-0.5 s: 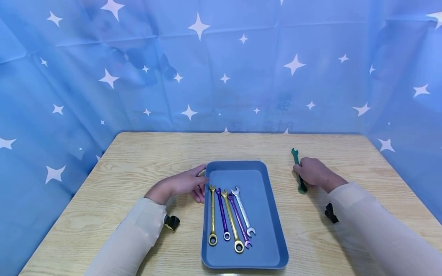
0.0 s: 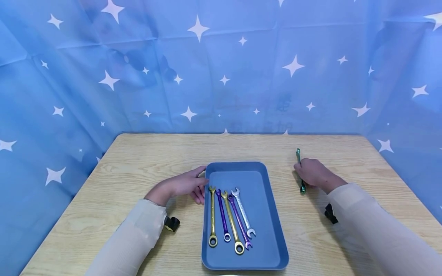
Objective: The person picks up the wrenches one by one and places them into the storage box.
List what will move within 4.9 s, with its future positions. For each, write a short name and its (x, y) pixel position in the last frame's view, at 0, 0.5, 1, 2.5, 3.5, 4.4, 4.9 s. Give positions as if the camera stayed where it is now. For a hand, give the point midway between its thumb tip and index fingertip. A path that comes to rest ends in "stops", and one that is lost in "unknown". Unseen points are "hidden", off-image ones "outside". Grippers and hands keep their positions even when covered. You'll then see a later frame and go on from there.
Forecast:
green combination wrench: (300, 171) (301, 171) (302, 171) (289, 177) (273, 185) (266, 190) (265, 190)
right hand: (304, 171) (305, 172) (305, 172) (293, 176) (277, 185) (272, 191) (271, 193)

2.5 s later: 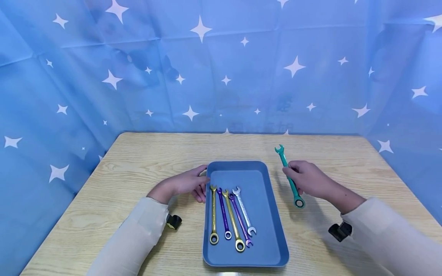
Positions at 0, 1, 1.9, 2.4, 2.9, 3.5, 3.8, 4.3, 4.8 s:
green combination wrench: (289, 176) (274, 183) (267, 188) (266, 188) (265, 190) (262, 194) (260, 196) (256, 200) (256, 203)
right hand: (294, 176) (278, 184) (273, 190) (272, 192) (273, 191) (269, 198) (267, 201) (264, 204) (263, 205)

